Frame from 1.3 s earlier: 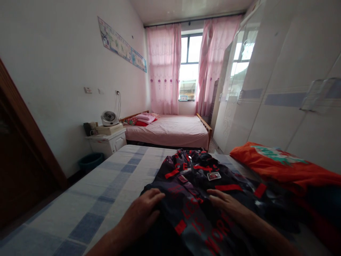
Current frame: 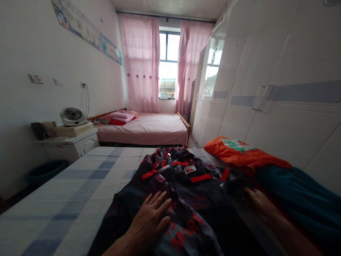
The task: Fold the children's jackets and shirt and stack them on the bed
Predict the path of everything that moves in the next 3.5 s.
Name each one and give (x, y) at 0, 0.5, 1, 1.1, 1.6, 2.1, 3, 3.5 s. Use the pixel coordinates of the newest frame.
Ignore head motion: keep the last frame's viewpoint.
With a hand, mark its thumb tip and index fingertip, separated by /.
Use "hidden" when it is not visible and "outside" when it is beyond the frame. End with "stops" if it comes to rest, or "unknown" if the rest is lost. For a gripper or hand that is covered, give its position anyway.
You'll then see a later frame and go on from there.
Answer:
dark jacket with red markings: (178, 206) (177, 206) (173, 205) (174, 206) (177, 209) (173, 214) (175, 223) (170, 224)
left hand: (168, 220)/(174, 201) (169, 220)/(174, 201) (164, 219)/(170, 205) (163, 216)/(169, 209) (148, 205)/(155, 193) outside/(176, 251) (157, 220)/(159, 219) outside/(147, 224)

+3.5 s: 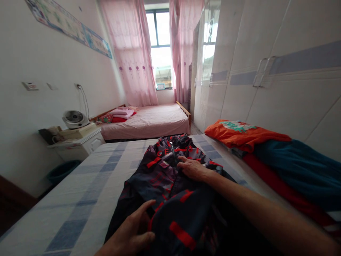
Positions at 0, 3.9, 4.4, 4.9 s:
dark jacket with red markings: (176, 199) (178, 181) (175, 179) (178, 194)
left hand: (155, 233)/(156, 201) (201, 208)/(198, 207) (176, 204)/(182, 187) (177, 224)/(186, 202)
right hand: (184, 169)/(177, 168) (199, 164)/(199, 167) (179, 149)/(179, 144) (184, 148)/(183, 147)

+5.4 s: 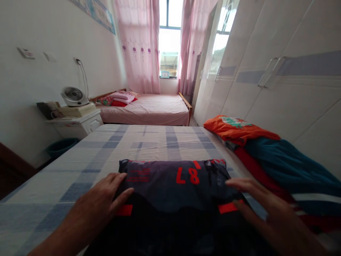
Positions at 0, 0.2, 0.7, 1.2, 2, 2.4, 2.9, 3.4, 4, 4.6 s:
dark jacket with red markings: (176, 210) (176, 210) (176, 203) (177, 181) (172, 168) (172, 168) (172, 168) (170, 168) (171, 163) (198, 157)
left hand: (128, 196)/(126, 183) (121, 182)/(115, 171) (134, 190)/(132, 189) (133, 159)/(132, 154) (167, 147)/(166, 141) (147, 146)/(143, 142) (145, 147)/(141, 142) (135, 147)/(132, 153) (143, 151)/(145, 149) (203, 140)/(203, 133)
right hand: (233, 204)/(225, 186) (231, 177)/(232, 170) (219, 177)/(224, 167) (224, 146)/(220, 138) (171, 145)/(173, 140) (194, 146)/(199, 141) (196, 145)/(204, 141) (180, 143)/(184, 135) (170, 150)/(173, 141) (192, 178)/(182, 167)

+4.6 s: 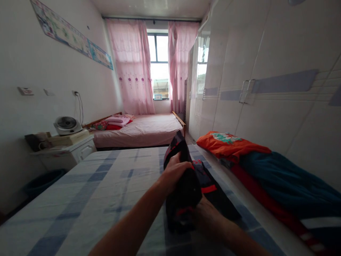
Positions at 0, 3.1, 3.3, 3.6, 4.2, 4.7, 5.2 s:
dark jacket with red markings: (189, 185) (285, 170) (291, 176) stops
left hand: (192, 164)/(193, 156) (197, 216)/(206, 203) (198, 215)/(204, 203) (185, 196)/(188, 201) (181, 193)/(181, 195) stops
right hand: (187, 211)/(175, 197) (294, 152)/(293, 157) unknown

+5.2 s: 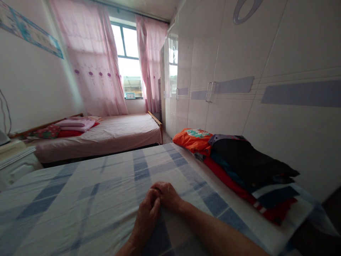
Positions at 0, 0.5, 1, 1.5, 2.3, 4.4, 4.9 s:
dark jacket with red markings: (247, 160) (247, 160) (247, 160) (241, 157) (243, 167) outside (64, 239)
left hand: (159, 198)/(159, 200) (160, 198)/(159, 200) (162, 201)/(164, 204) (162, 204)/(166, 205) (171, 200)/(173, 194) outside/(34, 168) (8, 208)/(12, 211)
right hand: (153, 192)/(149, 192) (153, 192)/(149, 192) (170, 171)/(164, 169) (245, 153)/(252, 158) (201, 141)/(202, 151) (116, 233)/(108, 218) unknown

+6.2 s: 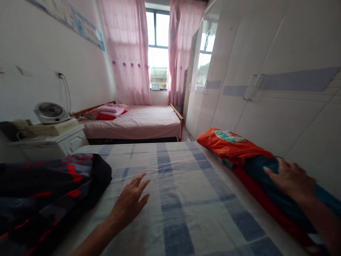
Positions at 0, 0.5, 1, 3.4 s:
teal garment with white stripe: (285, 192) (258, 192) (206, 191) (180, 179)
left hand: (144, 193)/(149, 181) (152, 196)/(156, 188) (155, 188)/(158, 175) (145, 133)/(139, 138)

